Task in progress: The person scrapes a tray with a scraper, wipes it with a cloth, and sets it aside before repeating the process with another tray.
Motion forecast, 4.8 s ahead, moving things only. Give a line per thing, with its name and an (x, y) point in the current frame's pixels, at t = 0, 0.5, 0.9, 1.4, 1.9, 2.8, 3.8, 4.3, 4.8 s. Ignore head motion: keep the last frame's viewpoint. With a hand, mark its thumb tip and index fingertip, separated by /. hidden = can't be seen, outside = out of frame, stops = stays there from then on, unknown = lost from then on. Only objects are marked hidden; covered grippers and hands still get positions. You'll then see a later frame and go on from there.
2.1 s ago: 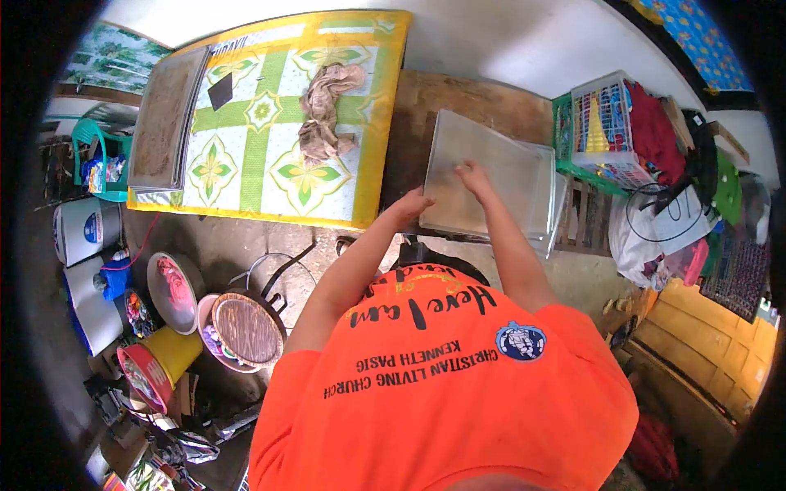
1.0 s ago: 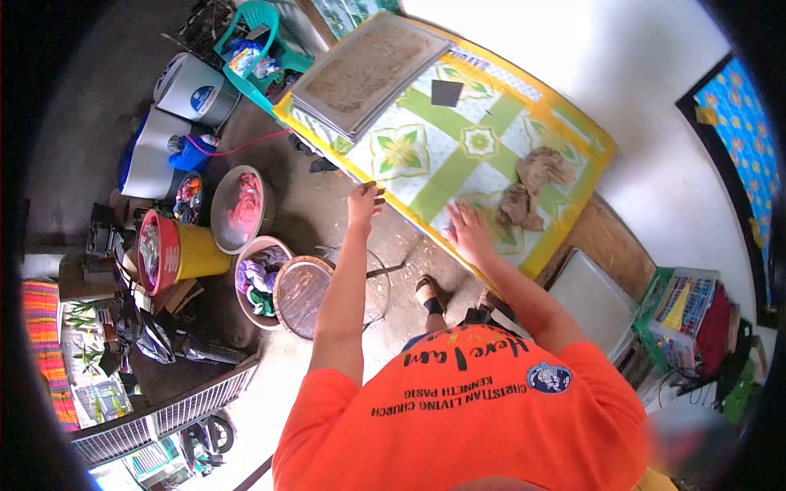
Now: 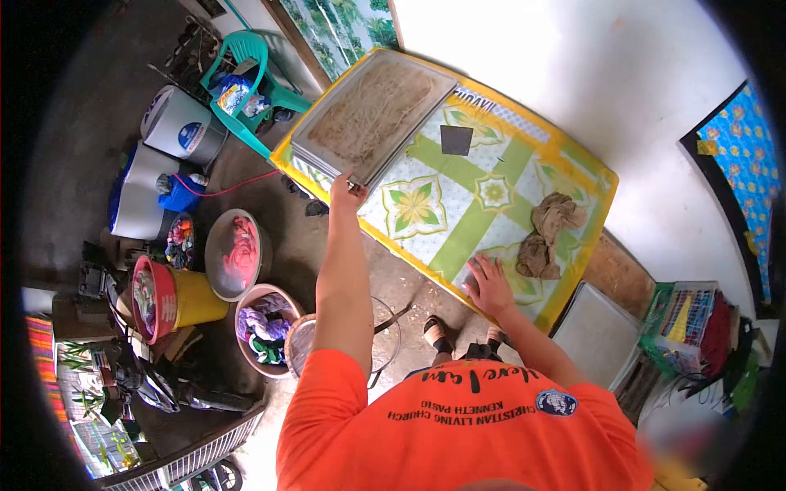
stained metal tray: (375, 113) (368, 120) (398, 219) (458, 274) (460, 267) (475, 254) (480, 253) stops
black square scraper: (456, 140) (456, 140) (456, 140) (456, 140) (455, 136) (484, 197) (486, 253) (485, 285) (474, 311)
crumpled brown cloth: (547, 234) (547, 234) (552, 226) (569, 184) (562, 181) stops
left hand: (347, 169)/(352, 177) (332, 166)/(332, 162) (343, 304)/(343, 291) (408, 348)/(410, 346) (423, 345)/(422, 339) (442, 334)/(431, 318) (443, 335)/(419, 316) stops
right hand: (468, 286)/(473, 264) (468, 286)/(473, 264) (511, 269)/(520, 247) (534, 174)/(554, 157) (447, 149)/(475, 142) (486, 204)/(482, 203) (497, 272)/(496, 270) (494, 296)/(494, 293) (491, 314)/(488, 310)

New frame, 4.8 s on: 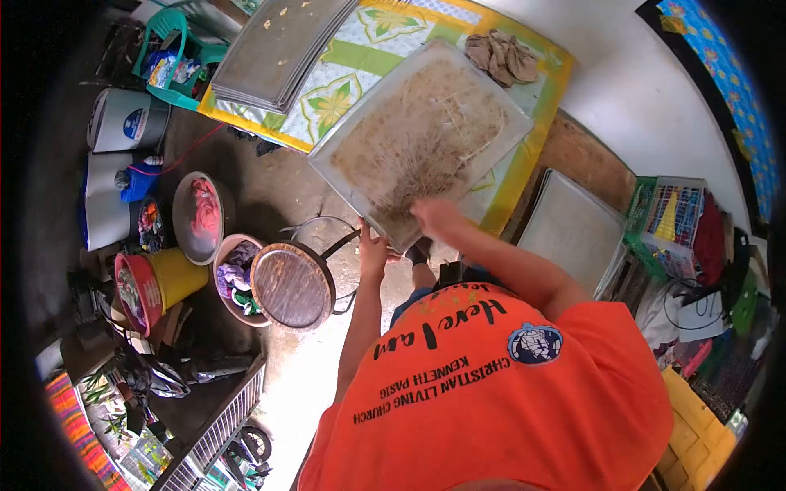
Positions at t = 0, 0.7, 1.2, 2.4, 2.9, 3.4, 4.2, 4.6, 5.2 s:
stained metal tray: (419, 141) (415, 144) (405, 168) (415, 157) (413, 155) (411, 158) stops
black square scraper: (415, 205) (510, 103) (478, 93) (350, 141) (343, 142) (400, 78) (395, 78) (373, 101) (386, 71)
left hand: (386, 236)/(358, 220) (386, 236)/(361, 219) (374, 266)/(349, 245) (387, 249)/(359, 230) stops
right hand: (434, 205)/(430, 200) (510, 121)/(510, 119) (472, 113)/(474, 113) (379, 143)/(380, 142) (372, 155)/(373, 152) (422, 83)/(424, 78) (415, 85)/(418, 81) (397, 106)/(399, 101) (408, 78)/(417, 77)

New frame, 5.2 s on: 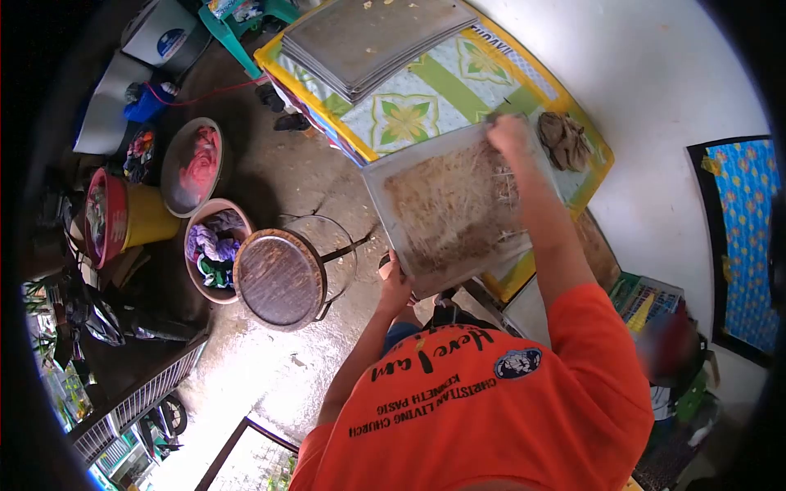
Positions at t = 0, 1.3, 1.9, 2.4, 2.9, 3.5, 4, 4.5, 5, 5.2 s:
black square scraper: (493, 119) (385, 161) (402, 154) (384, 167) (415, 147) (424, 249) (421, 248) (421, 231) (398, 210) (414, 250)
left hand: (412, 279)/(390, 251) (420, 275)/(398, 247) (418, 273)/(396, 245) (417, 273)/(397, 246) (417, 273)/(396, 244) (408, 256)/(408, 248) (391, 248)/(400, 242) (389, 242)/(397, 238) (378, 244)/(401, 248) (372, 246)/(399, 248)
right hand: (492, 129)/(498, 130) (389, 171)/(394, 167) (397, 166)/(416, 160) (388, 173)/(397, 169) (416, 155)/(418, 153) (434, 246)/(428, 245) (431, 250)/(427, 249) (429, 240)/(427, 235) (400, 213)/(400, 207) (417, 253)/(412, 247)

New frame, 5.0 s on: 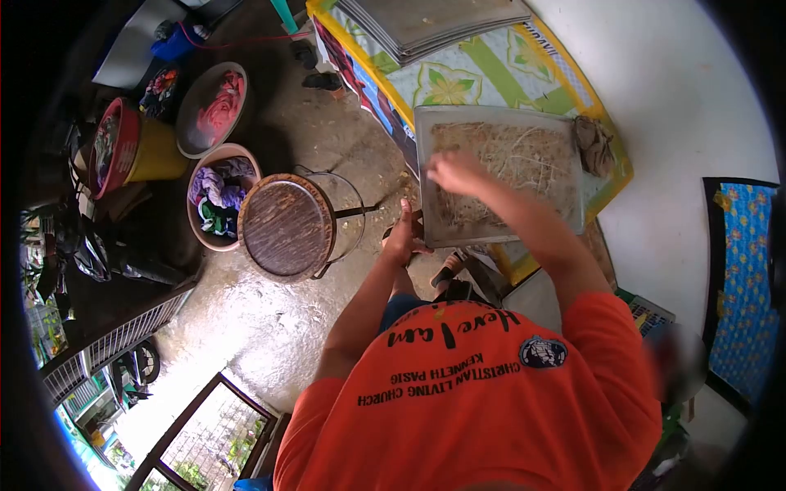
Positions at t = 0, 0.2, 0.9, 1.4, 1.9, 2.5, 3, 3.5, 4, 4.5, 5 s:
stained metal tray: (499, 172) (500, 172) (500, 176) (501, 177) (510, 176) (512, 174) (515, 173) (505, 178) stops
black square scraper: (430, 172) (439, 213) (539, 188) (548, 198) (528, 173) (479, 194) (513, 183) (496, 127) (494, 83) stops
crumpled brown cloth: (593, 145) (593, 145) (593, 145) (593, 145) (593, 145) (593, 145) (593, 145) (593, 145) (593, 145) (585, 139) (385, 160)
left hand: (404, 201)/(422, 212) (399, 202)/(421, 212) (427, 218)/(428, 215) (430, 229)/(432, 226) (442, 234)/(443, 234) (441, 233)/(442, 232) (446, 233)/(446, 236) (436, 237)/(437, 239) (439, 234)/(428, 220) (435, 235)/(415, 202) (436, 232)/(420, 207)
right hand: (433, 174)/(433, 170) (442, 216)/(438, 211) (541, 189)/(546, 192) (551, 201)/(551, 207) (532, 182)/(532, 181) (484, 210)/(485, 211) (522, 194)/(520, 194) (507, 129)/(506, 122) (539, 92)/(565, 88) (586, 134)/(596, 125) (391, 166)/(387, 154)

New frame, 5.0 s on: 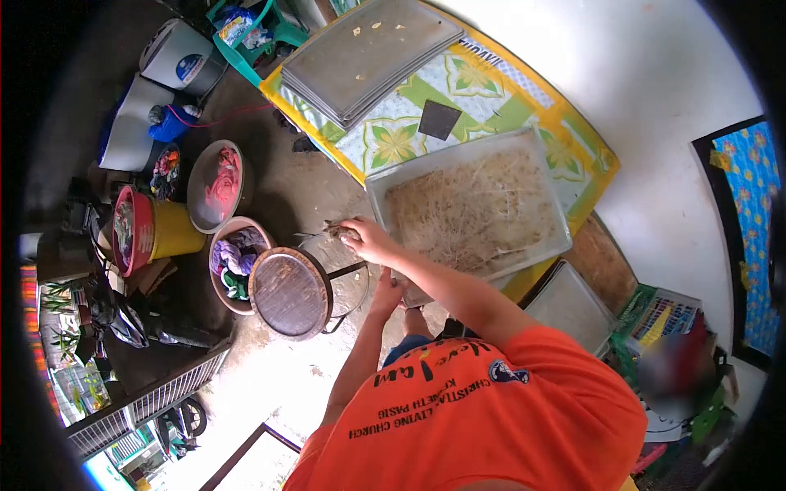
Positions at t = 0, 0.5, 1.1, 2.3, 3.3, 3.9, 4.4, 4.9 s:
crumpled brown cloth: (340, 231) (464, 157) (550, 194) (524, 205) (393, 263) (469, 217) (504, 151) (533, 226)
left hand: (406, 284)/(390, 262) (400, 251)/(391, 257) (399, 251)/(389, 259) (377, 285)/(409, 285) (371, 292)/(410, 290) (396, 260)/(397, 262) stops
right hand: (343, 237)/(338, 226) (460, 176)/(457, 160) (548, 202)/(554, 190) (520, 214)/(536, 203) (403, 285)/(386, 277) (470, 245)/(461, 225) (500, 163)/(498, 148) (532, 243)/(538, 230)

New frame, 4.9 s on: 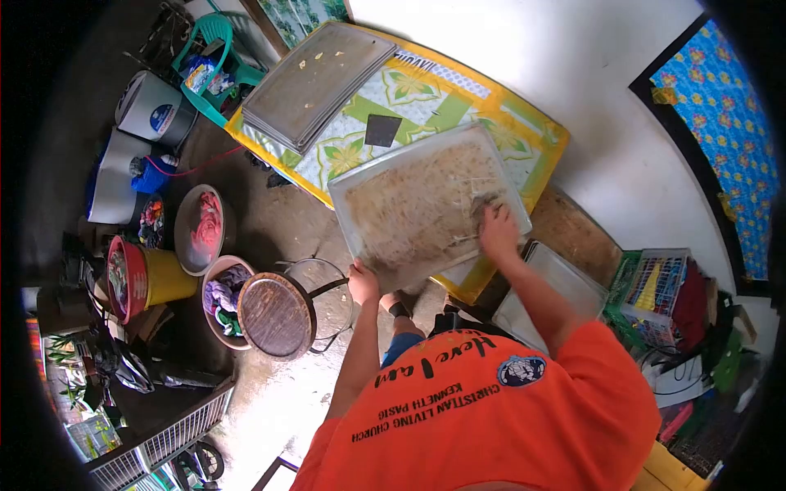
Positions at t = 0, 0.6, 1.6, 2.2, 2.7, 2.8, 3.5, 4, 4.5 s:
stained metal tray: (425, 205) (429, 206) (425, 166) (398, 164) (402, 164) (401, 166) (404, 153) (406, 159) (401, 161)
crumpled brown cloth: (486, 209) (479, 226) (395, 178) (476, 126) (326, 280) (325, 298) (349, 220) (434, 163) (448, 111)
left hand: (358, 259)/(360, 267) (396, 294)/(397, 273) (366, 169)/(346, 178) (354, 159)/(335, 172) (349, 154)/(333, 169) (348, 156)/(333, 168) (347, 151)/(333, 158) (365, 151)/(347, 165) (360, 146)/(343, 161)
right hand: (486, 223)/(490, 210) (480, 215)/(481, 205) (349, 218)/(356, 184) (494, 110)/(498, 111) (313, 254)/(302, 265) (304, 271)/(296, 276) (326, 233)/(334, 207) (432, 160)/(449, 164) (438, 113)/(465, 101)

